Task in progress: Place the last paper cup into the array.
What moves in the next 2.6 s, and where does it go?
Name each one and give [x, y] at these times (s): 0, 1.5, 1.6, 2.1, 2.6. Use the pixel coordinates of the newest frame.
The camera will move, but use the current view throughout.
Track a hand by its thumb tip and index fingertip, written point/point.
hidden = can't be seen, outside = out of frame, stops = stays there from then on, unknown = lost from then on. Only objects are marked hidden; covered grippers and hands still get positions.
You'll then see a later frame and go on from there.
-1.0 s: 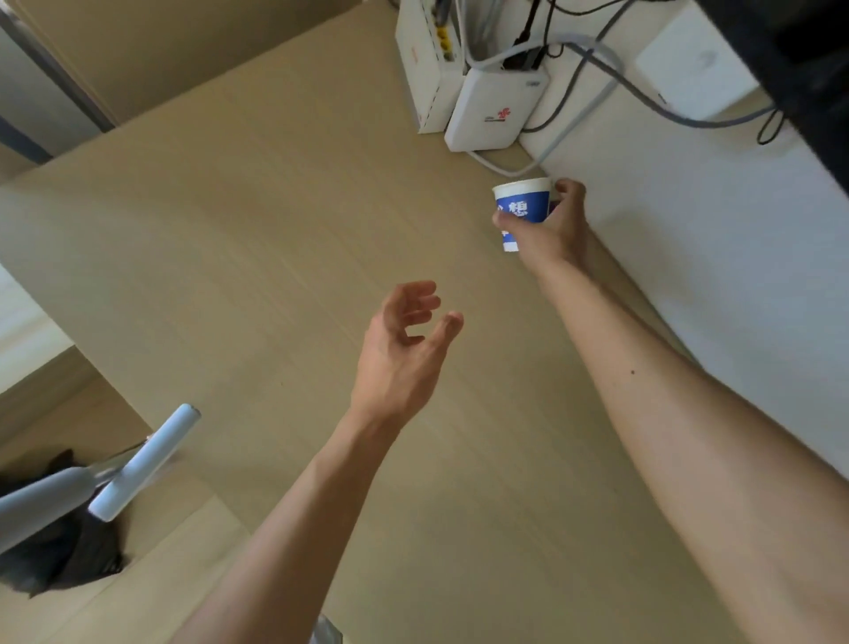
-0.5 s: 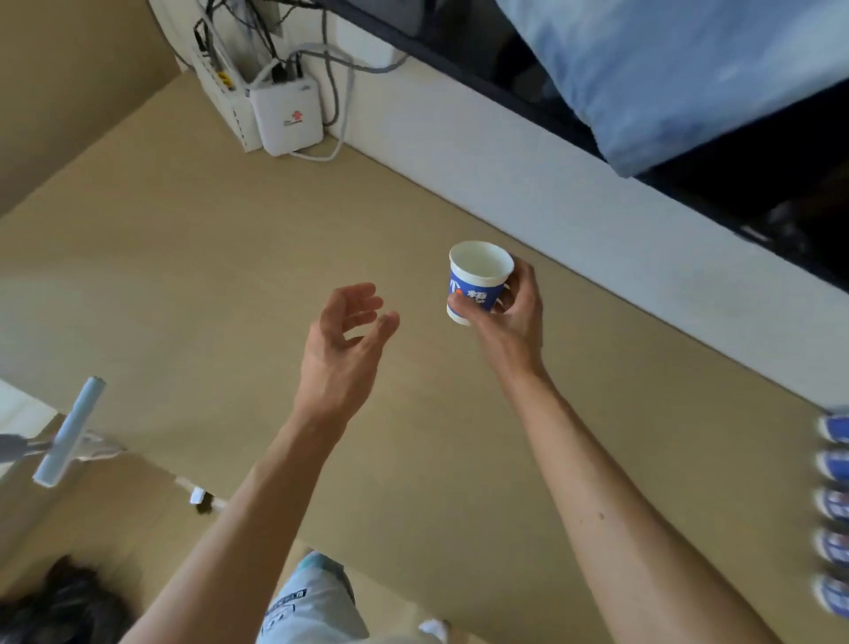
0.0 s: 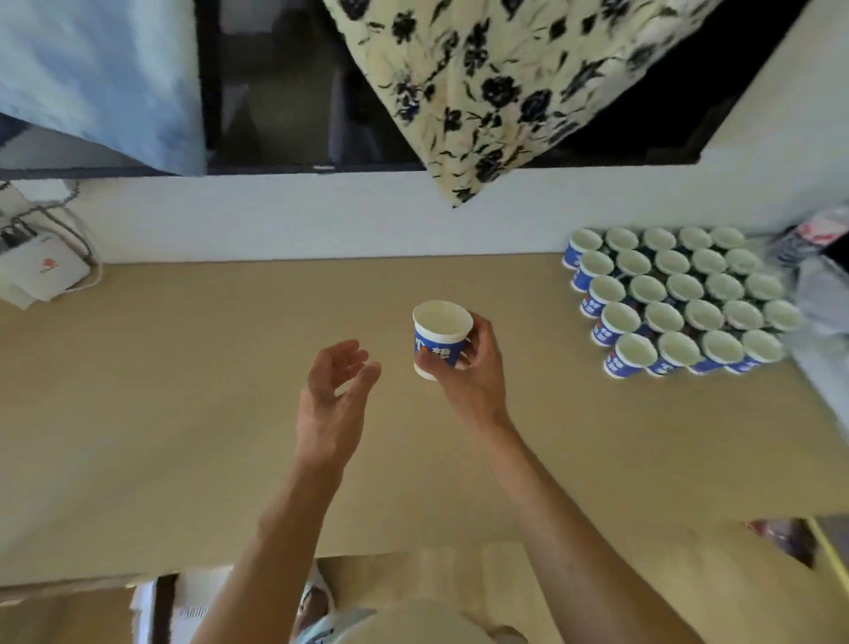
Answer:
blue and white paper cup: [440, 337] [822, 368] [815, 364] [792, 358] [791, 349]
left hand: [377, 365]/[364, 345] [816, 356]/[802, 339] [823, 355]/[809, 340] [828, 353]/[820, 339] [824, 351]/[816, 337]
right hand: [416, 357]/[451, 315] [798, 367]/[835, 368] [791, 364]/[827, 361] [776, 366]/[802, 361] [780, 365]/[802, 357]

